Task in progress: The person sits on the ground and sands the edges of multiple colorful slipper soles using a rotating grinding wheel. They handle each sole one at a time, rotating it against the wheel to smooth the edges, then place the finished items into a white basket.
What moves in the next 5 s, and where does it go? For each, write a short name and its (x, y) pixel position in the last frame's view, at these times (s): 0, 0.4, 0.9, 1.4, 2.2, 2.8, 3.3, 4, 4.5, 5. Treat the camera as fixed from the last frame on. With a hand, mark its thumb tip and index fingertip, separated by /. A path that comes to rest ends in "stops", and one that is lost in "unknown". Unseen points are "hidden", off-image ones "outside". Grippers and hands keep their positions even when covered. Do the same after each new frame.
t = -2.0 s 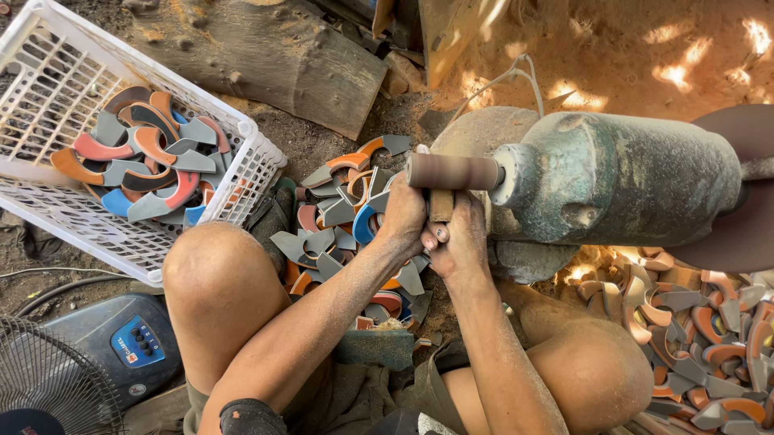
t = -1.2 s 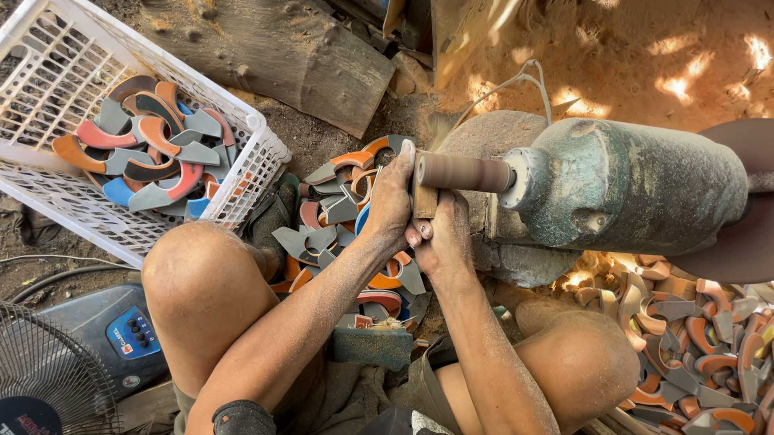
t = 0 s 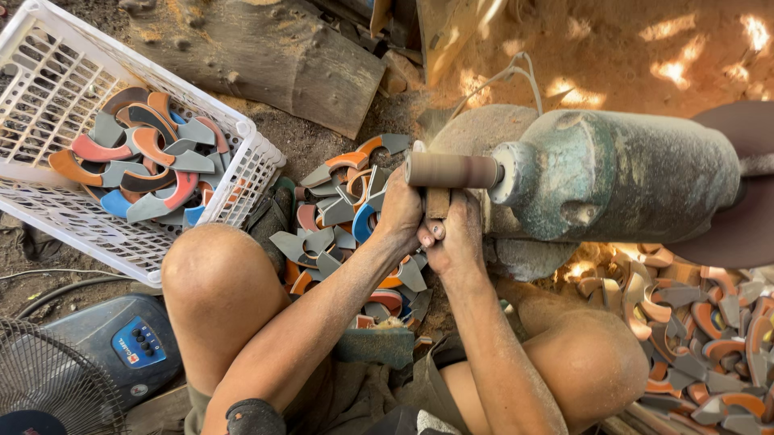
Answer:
small tan rectangular block: (438, 199) (463, 201) (467, 201) (471, 200) (469, 199) (472, 200) (471, 201) (435, 198) (433, 198) (425, 199)
left hand: (414, 156)/(436, 170) (451, 172)/(456, 168) (455, 170)/(461, 168) (461, 169)/(468, 167) (457, 168)/(468, 168) (457, 167)/(466, 168) (456, 168)/(466, 170) (412, 156)/(434, 168) (407, 149)/(431, 167) (398, 152)/(429, 164)
right hand: (452, 182)/(435, 190) (483, 180)/(462, 188) (478, 187)/(465, 189) (483, 190)/(472, 194) (480, 189)/(469, 193) (483, 192)/(471, 195) (484, 193)/(471, 192) (446, 185)/(431, 186) (445, 184)/(428, 185) (434, 187)/(419, 184)

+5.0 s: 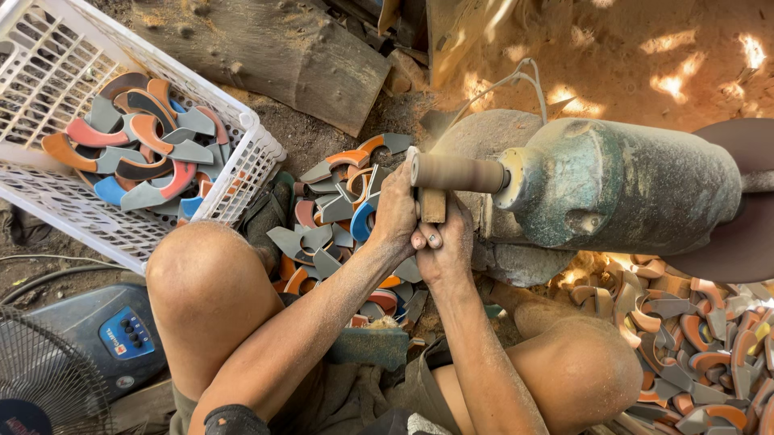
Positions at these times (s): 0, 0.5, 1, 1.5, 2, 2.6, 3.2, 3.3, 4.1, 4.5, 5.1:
small tan rectangular block: (432, 202) (424, 196) (418, 191) (431, 201) (445, 202) (459, 203) (429, 205) (420, 217) (340, 178) (316, 156) (281, 124)
orange and gray curved sole pieces: (377, 246) (377, 246) (377, 246) (377, 246) (377, 246) (377, 246) (380, 247) (381, 247) (385, 247) (384, 247) (418, 254)
left hand: (407, 154)/(437, 167) (399, 147)/(433, 166) (391, 150)/(418, 170) (407, 150)/(434, 166) (429, 164)/(445, 169) (443, 169)/(460, 172) (418, 165)/(450, 191) (403, 183)/(427, 201) (329, 164)/(327, 167) (319, 150)/(316, 154) (386, 203)/(403, 218)
right hand: (442, 190)/(426, 186) (436, 185)/(423, 184) (426, 189)/(413, 188) (441, 188)/(429, 188) (458, 189)/(443, 184) (475, 191)/(463, 190) (448, 199)/(427, 206) (437, 209)/(416, 213) (397, 278)/(407, 255) (397, 272)/(407, 253) (437, 265)/(425, 273)

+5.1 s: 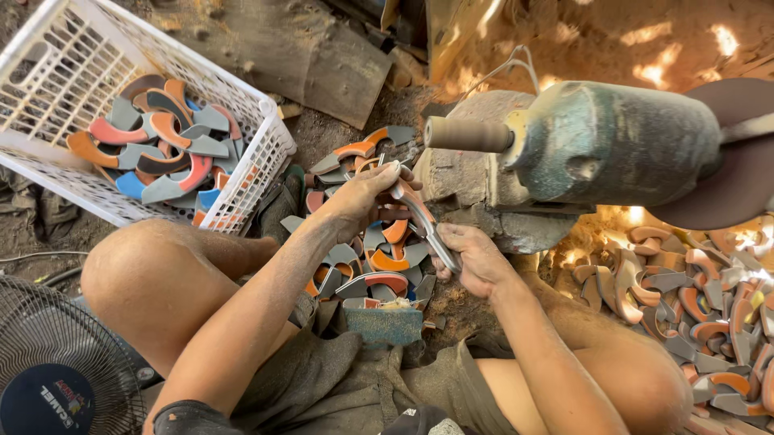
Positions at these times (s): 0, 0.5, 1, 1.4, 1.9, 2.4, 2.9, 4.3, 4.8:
orange and gray curved sole pieces: (422, 217) (417, 210) (437, 170) (461, 137) (466, 118) (467, 114) (470, 117) (452, 117) (449, 109)
left hand: (392, 165)/(408, 181) (404, 150)/(414, 172) (422, 174)/(433, 165) (438, 157)/(449, 144) (444, 128)/(451, 117) (449, 124)/(458, 112) (447, 141)/(454, 136) (442, 140)/(449, 135) (454, 124)/(458, 109)
right hand: (440, 226)/(429, 235) (425, 253)/(422, 254) (422, 205)/(424, 204) (429, 176)/(430, 182) (436, 153)/(432, 153) (435, 146)/(431, 147) (436, 167)/(439, 176) (432, 173)/(435, 148) (446, 145)/(450, 126)

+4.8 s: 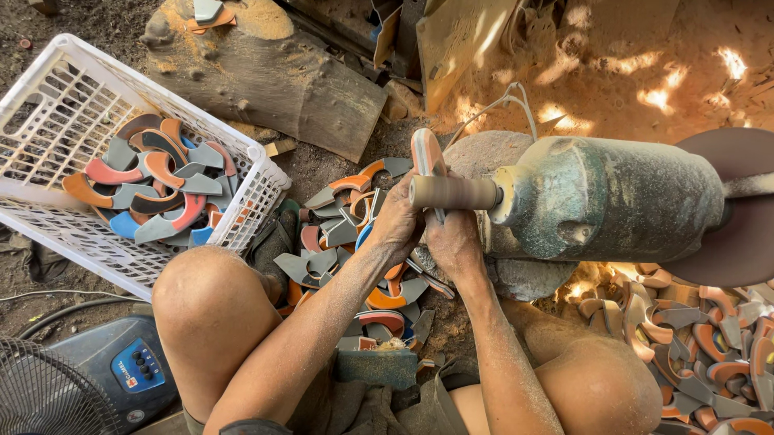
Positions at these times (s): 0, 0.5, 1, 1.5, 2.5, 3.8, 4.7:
orange and gray curved sole pieces: (431, 173) (433, 179) (434, 265) (431, 219) (437, 196) (439, 202) (436, 225)
left hand: (437, 185)/(441, 167) (433, 199)/(438, 188) (409, 244)/(423, 238) (425, 207)/(428, 177) (431, 192)/(435, 167) (436, 186)/(438, 162) (430, 201)/(446, 194)
right hand: (430, 204)/(434, 184) (427, 223)/(432, 212) (445, 244)/(416, 250) (410, 235)/(411, 249) (418, 220)/(420, 234) (419, 228)/(423, 243) (425, 252)/(426, 266)

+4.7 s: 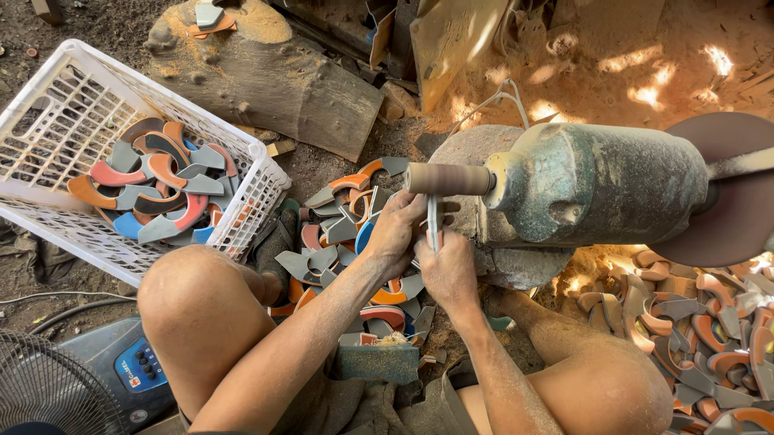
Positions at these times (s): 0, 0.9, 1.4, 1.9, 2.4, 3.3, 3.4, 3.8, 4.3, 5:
orange and gray curved sole pieces: (433, 215) (423, 232) (412, 199) (410, 205) (422, 261) (442, 214) (442, 212) (441, 222) (444, 253) (449, 232)
left hand: (427, 191)/(443, 185) (418, 212)/(426, 194) (406, 167)/(410, 151) (406, 172)/(410, 156) (426, 217)/(426, 202) (425, 170)/(434, 158) (426, 162)/(436, 152) (429, 175)/(436, 172) (440, 204)/(452, 198) (437, 189)/(454, 192)
right hand: (423, 242)/(424, 256) (402, 263)/(404, 275) (394, 213)/(392, 220) (392, 218)/(392, 230) (437, 234)/(432, 235) (446, 182)/(432, 192) (447, 181)/(428, 183) (444, 194)/(432, 197) (451, 222)/(435, 229) (464, 202)/(449, 202)

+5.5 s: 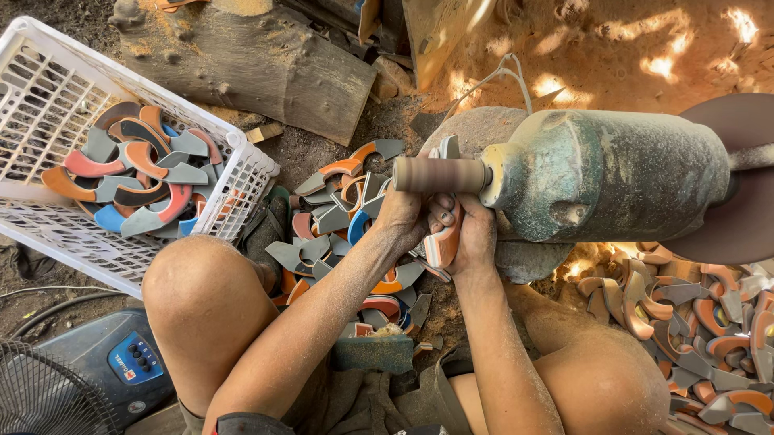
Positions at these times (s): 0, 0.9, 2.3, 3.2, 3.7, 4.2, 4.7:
orange and gray curved sole pieces: (449, 215) (436, 264) (402, 247) (139, 182) stops
blue and gray curved sole pieces: (357, 224) (357, 224) hidden (357, 214) (409, 223) (434, 224) (436, 222)
left hand: (424, 156)/(450, 168) (432, 226)/(435, 202) (404, 209)/(412, 195) (354, 229)/(352, 212) (386, 208)/(404, 207) (430, 214)/(440, 197) (430, 207)/(441, 197)
right hand: (461, 183)/(452, 188) (447, 246)/(428, 254) (409, 242)/(394, 242) (377, 243)/(372, 224) (406, 268)/(424, 249) (413, 255)/(412, 259) (415, 249)/(412, 252)

